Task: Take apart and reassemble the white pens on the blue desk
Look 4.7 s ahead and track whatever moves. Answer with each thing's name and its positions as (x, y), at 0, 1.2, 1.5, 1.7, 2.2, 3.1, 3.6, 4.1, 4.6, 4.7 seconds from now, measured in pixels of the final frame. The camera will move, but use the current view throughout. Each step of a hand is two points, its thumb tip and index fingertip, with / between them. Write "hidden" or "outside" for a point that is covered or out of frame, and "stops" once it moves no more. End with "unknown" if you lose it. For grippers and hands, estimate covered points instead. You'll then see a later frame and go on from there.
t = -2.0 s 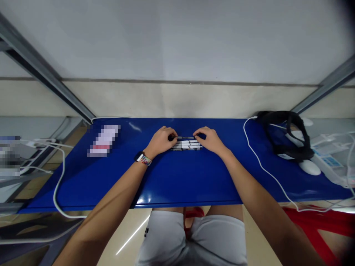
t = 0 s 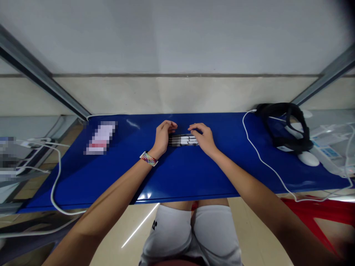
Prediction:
dark translucent pen: (182, 134) (182, 134) (182, 134) (180, 132) (186, 128) (182, 124) (182, 124) (183, 123) stops
left hand: (171, 122)/(174, 127) (173, 125)/(177, 128) (173, 126)/(178, 129) (178, 124)/(181, 131) (183, 128)/(183, 128) (174, 121)/(174, 132) (172, 120)/(174, 130) (176, 125)/(174, 124) (171, 123)/(171, 121) (170, 123)/(171, 121)
right hand: (192, 130)/(189, 131) (183, 149)/(185, 149) (184, 148)/(184, 148) (183, 143)/(185, 143) (192, 123)/(196, 132) (194, 124)/(194, 122) (196, 124)/(196, 121) (195, 123)/(195, 122) (200, 121)/(200, 120) (201, 121)/(201, 120)

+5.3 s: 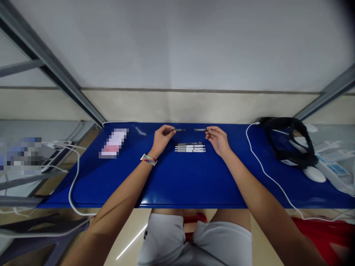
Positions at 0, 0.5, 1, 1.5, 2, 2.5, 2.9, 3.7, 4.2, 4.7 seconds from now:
left hand: (176, 132)/(174, 130) (177, 133)/(176, 131) (177, 132)/(176, 131) (178, 133)/(177, 131) (180, 135)/(180, 133) (182, 136)/(180, 133) (179, 132)/(179, 134) (180, 134)/(178, 127) (180, 131)/(181, 133) (180, 127)/(180, 130)
right hand: (208, 131)/(208, 129) (209, 131)/(209, 129) (208, 131)/(208, 130) (208, 131)/(208, 130) (202, 133)/(202, 132) (202, 134)/(202, 133) (202, 134)/(202, 133) (202, 134)/(202, 133) (203, 132)/(202, 130) (203, 129)/(204, 127)

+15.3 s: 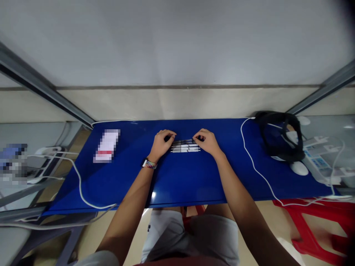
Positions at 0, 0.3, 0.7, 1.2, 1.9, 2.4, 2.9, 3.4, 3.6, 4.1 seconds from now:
left hand: (175, 136)/(177, 136) (173, 131)/(177, 134) (170, 130)/(176, 134) (169, 130)/(175, 134) (170, 130)/(175, 135) (167, 129)/(173, 133) (159, 132)/(154, 142) stops
right hand: (195, 138)/(193, 140) (201, 131)/(197, 132) (198, 133)/(194, 131) (195, 135)/(191, 135) (195, 137)/(190, 136) (195, 136)/(190, 136) (214, 131)/(213, 139) (215, 130)/(220, 140) (214, 128)/(219, 140) (212, 128)/(219, 141)

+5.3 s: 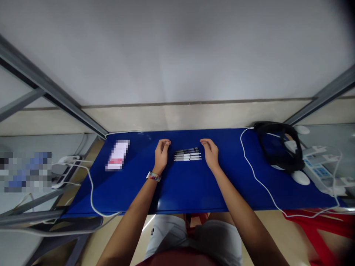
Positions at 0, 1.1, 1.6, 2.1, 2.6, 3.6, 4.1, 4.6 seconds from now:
white pen with gray grip: (187, 160) (187, 160) (187, 160) (187, 160) (187, 160) (187, 167) (187, 169) (187, 171)
left hand: (168, 141)/(170, 142) (175, 146)/(180, 151) (178, 150)/(181, 153) (171, 164)/(171, 160) (167, 168)/(171, 162) (174, 167)/(177, 167) (176, 169)/(178, 170) (178, 170)/(179, 170)
right hand: (204, 142)/(201, 141) (198, 149)/(194, 148) (198, 151)/(194, 150) (201, 155)/(197, 155) (206, 163)/(201, 162) (198, 168)/(194, 166) (197, 170)/(193, 169) (196, 171)/(192, 171)

